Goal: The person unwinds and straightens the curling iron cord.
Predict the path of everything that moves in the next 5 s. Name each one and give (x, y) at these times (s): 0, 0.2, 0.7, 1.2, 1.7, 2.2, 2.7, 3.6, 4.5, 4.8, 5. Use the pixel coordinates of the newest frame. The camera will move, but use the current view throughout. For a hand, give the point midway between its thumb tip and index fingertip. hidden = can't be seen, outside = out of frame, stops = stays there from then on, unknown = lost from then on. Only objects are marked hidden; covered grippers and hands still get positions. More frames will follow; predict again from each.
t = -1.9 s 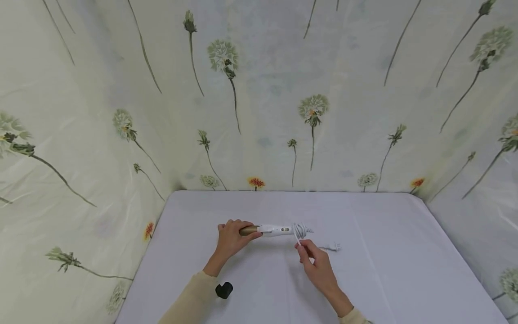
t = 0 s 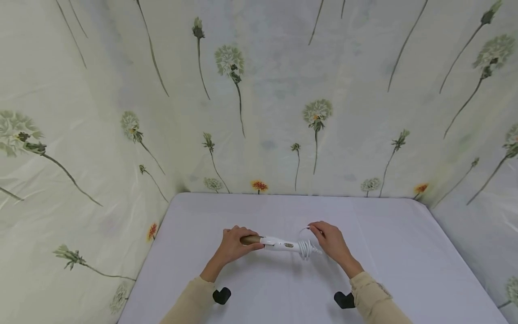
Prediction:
white and gold curling iron with cord: (275, 243) (276, 242) (276, 238) (275, 235) (274, 234) (273, 233) (273, 234) (276, 239) (275, 242) (275, 237) (274, 233)
right hand: (317, 226) (316, 229) (316, 238) (310, 250) (306, 259) (312, 255) (315, 249) (315, 227) (315, 230) (316, 241) (312, 245)

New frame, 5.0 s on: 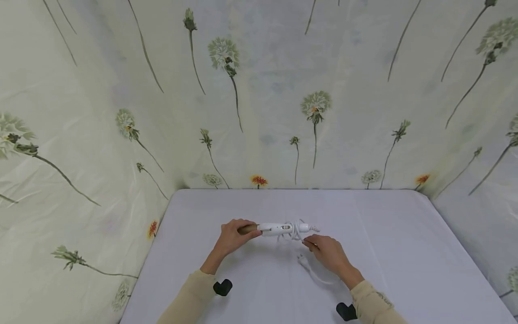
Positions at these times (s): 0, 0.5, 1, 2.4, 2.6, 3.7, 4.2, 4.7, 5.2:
white and gold curling iron with cord: (274, 229) (273, 226) (273, 224) (273, 229) (272, 229) (274, 232) (275, 242) (276, 247) (278, 251)
left hand: (270, 227) (270, 225) (269, 224) (269, 228) (268, 228) (270, 231) (272, 237) (273, 242) (273, 244)
right hand: (312, 239) (310, 239) (302, 244) (300, 257) (299, 256) (305, 240) (310, 227) (314, 222) (315, 233)

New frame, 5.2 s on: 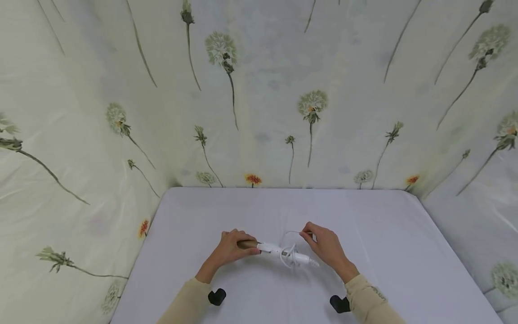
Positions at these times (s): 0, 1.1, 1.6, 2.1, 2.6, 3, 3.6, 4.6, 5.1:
white and gold curling iron with cord: (273, 250) (270, 230) (270, 229) (270, 228) (271, 228) (272, 229) (269, 230) (270, 236) (270, 236)
left hand: (268, 244) (268, 228) (267, 227) (267, 225) (267, 226) (267, 227) (265, 228) (265, 232) (266, 234)
right hand: (309, 232) (303, 252) (301, 253) (300, 248) (298, 255) (299, 258) (303, 248) (312, 222) (313, 224)

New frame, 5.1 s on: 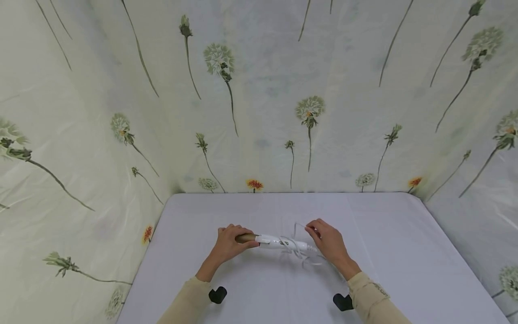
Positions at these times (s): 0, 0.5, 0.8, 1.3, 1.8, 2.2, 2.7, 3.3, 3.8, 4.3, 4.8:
right hand: (314, 227) (313, 239) (314, 247) (305, 250) (300, 256) (296, 266) (298, 266) (301, 250) (306, 233) (310, 225) (314, 221)

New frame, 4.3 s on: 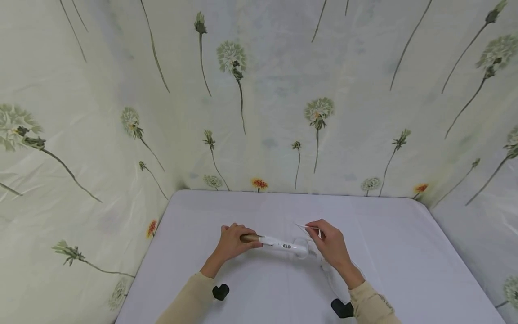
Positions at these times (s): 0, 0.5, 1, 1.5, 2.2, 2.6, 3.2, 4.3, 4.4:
white and gold curling iron with cord: (274, 243) (274, 245) (273, 245) (272, 240) (271, 229) (271, 228) (269, 228) (268, 238) (268, 240)
left hand: (269, 238) (269, 240) (268, 240) (267, 236) (267, 228) (268, 227) (266, 227) (264, 236) (264, 238)
right hand: (315, 227) (319, 223) (320, 223) (317, 232) (310, 246) (306, 253) (306, 254) (318, 232) (319, 231)

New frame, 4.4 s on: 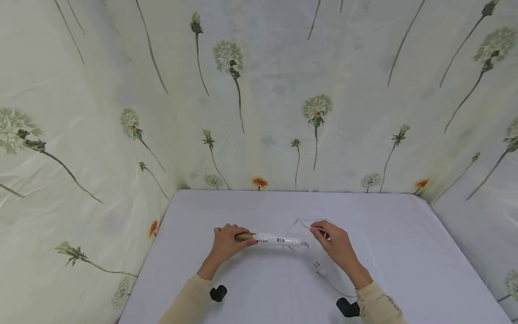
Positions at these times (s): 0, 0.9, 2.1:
white and gold curling iron with cord: (268, 238) (265, 248) (278, 219)
left hand: (264, 236) (261, 244) (276, 218)
right hand: (319, 228) (324, 231) (313, 267)

